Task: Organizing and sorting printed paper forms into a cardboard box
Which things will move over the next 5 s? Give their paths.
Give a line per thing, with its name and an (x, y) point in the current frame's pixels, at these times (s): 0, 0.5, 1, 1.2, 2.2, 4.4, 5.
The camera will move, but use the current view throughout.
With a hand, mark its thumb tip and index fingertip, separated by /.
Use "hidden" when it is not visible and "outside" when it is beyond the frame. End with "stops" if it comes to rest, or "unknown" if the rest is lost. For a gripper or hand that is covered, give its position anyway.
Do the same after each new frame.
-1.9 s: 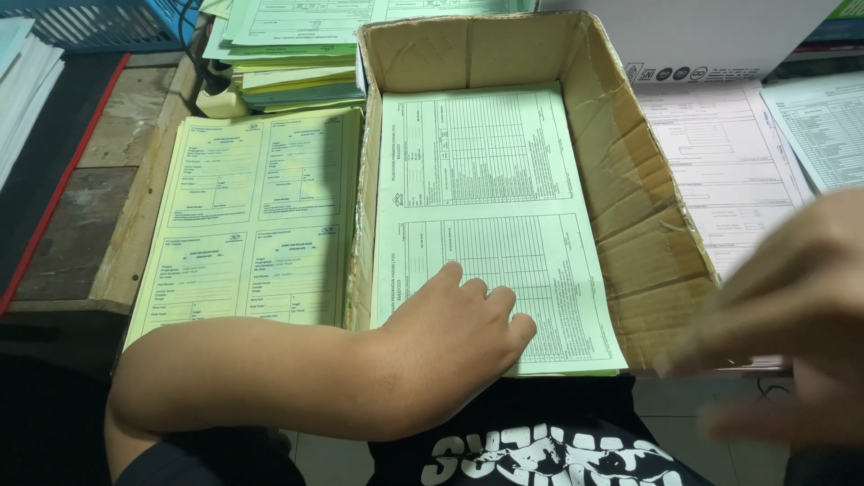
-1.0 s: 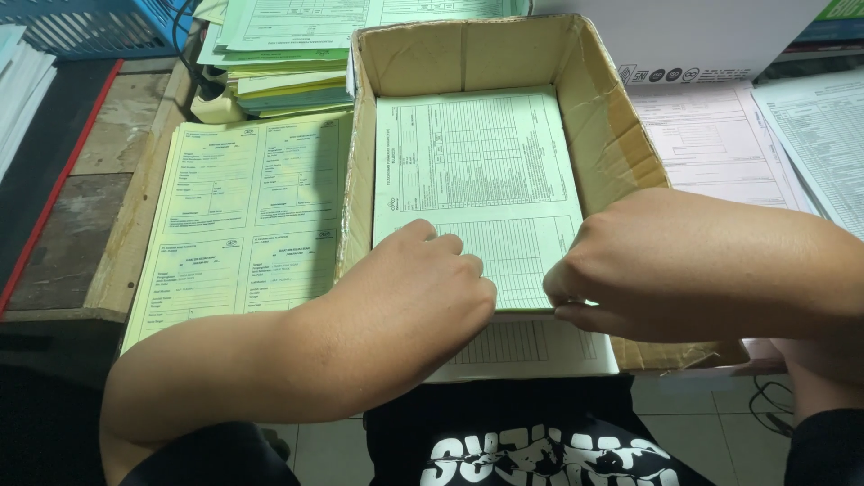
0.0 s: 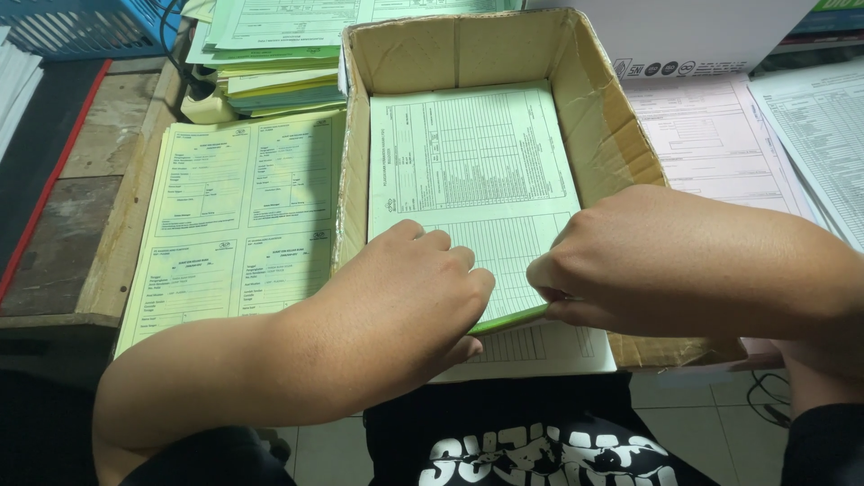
left hand: (478, 341)/(450, 310) (431, 310)/(443, 313) (439, 302)/(452, 301) (440, 306)/(459, 294) (427, 317)/(445, 316) (694, 350)/(717, 323) (774, 371)/(744, 325)
right hand: (555, 301)/(612, 297) (551, 298)/(609, 285) (541, 293)/(606, 283) (541, 290)/(607, 283) (542, 297)/(599, 285) unknown

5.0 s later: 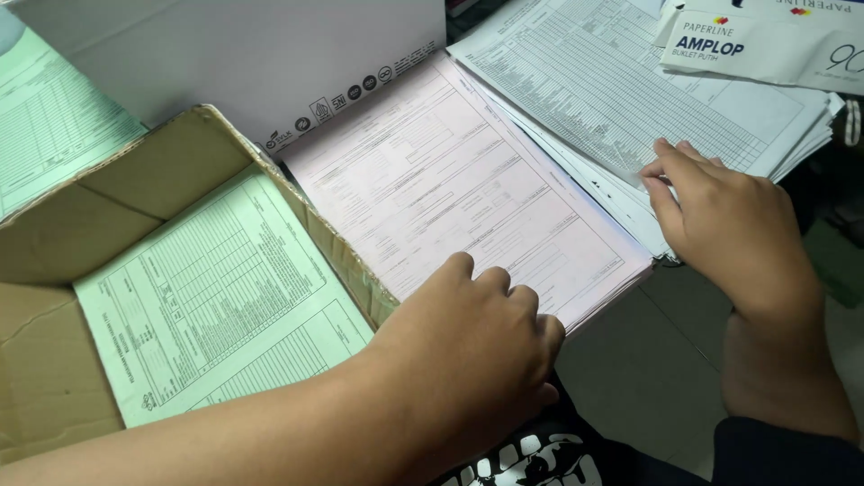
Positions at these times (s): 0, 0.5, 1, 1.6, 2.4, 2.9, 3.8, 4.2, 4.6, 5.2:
open cardboard box: (216, 304) (216, 304) (216, 304) (216, 304) (216, 304) (216, 304) (244, 337) (258, 325) (256, 328) (250, 329)
white form with table: (635, 74) (636, 73) (616, 71) (356, 239) (282, 357) (268, 350) (229, 397) stops
left hand: (561, 392)/(526, 348) (557, 389)/(505, 348) (620, 350)/(660, 187) (244, 419)/(214, 430) outside outside outside outside outside outside
right hand: (658, 185)/(656, 171) (660, 168)/(683, 189) (687, 170)/(661, 157) (510, 425)/(485, 308) outside/(314, 485) outside/(357, 443) (278, 203)/(260, 173) (297, 199)/(294, 211) (283, 213)/(273, 213) (283, 198)/(323, 224)

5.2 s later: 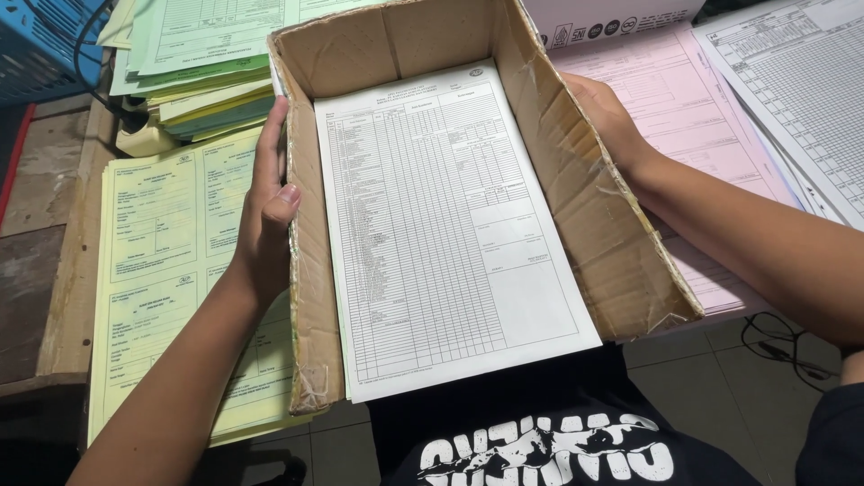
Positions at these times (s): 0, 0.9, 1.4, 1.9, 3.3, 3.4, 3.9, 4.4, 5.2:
left hand: (297, 194)/(283, 102) (294, 194)/(277, 103) (297, 189)/(279, 102) (290, 185)/(290, 109) (299, 171)/(284, 106) stops
right hand: (553, 79)/(571, 116) (546, 94)/(565, 119) (550, 88)/(562, 120) (548, 87)/(553, 118) (547, 89)/(547, 115) (546, 89)/(550, 117) (546, 90)/(550, 118) (547, 91)/(551, 119) (548, 92)/(545, 115)

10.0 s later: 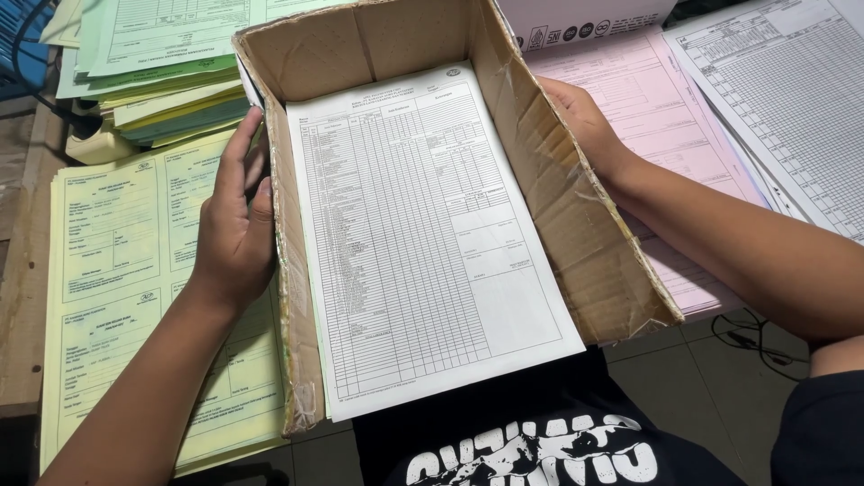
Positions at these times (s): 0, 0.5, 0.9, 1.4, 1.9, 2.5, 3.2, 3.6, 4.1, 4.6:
right hand: (526, 93)/(529, 120) (525, 90)/(535, 122) (526, 90)/(532, 122) (526, 91)/(526, 122) (525, 92)/(531, 123) (524, 94)/(523, 120) (525, 93)/(531, 122) (527, 92)/(533, 125) (526, 94)/(535, 125) (546, 85)/(540, 88)

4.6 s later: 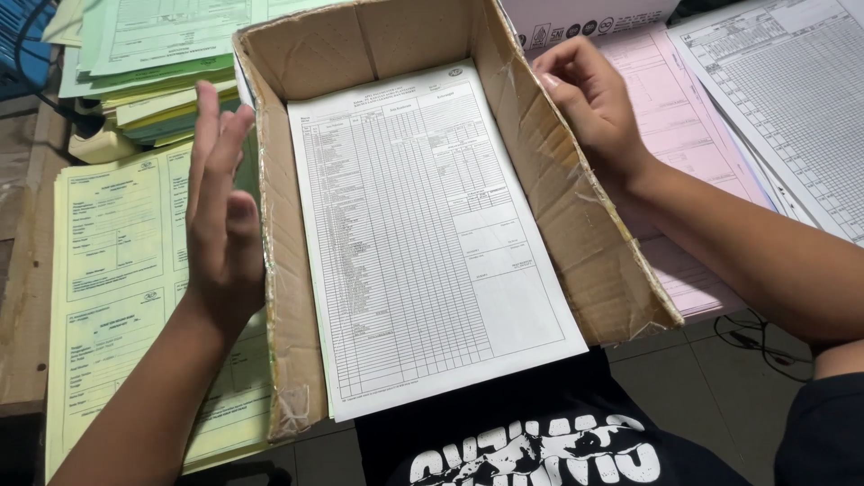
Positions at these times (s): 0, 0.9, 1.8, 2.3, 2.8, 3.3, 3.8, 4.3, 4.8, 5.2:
pink printed form: (672, 149) (672, 149) (672, 149) (661, 153) (645, 138) (607, 103) (546, 97) (415, 156) (380, 214) (363, 226)
left hand: (256, 190)/(246, 114) (357, 379)/(366, 350) (478, 409)/(456, 315) (488, 397)/(468, 310) (499, 331)/(535, 186) (534, 208)/(494, 228) (395, 279)/(426, 249) (310, 318)/(313, 331) (363, 374)/(360, 397) (352, 369)/(351, 343)
right hand: (550, 82)/(544, 86) (556, 377)/(528, 316) (667, 340)/(644, 250) (712, 263)/(689, 237) unknown

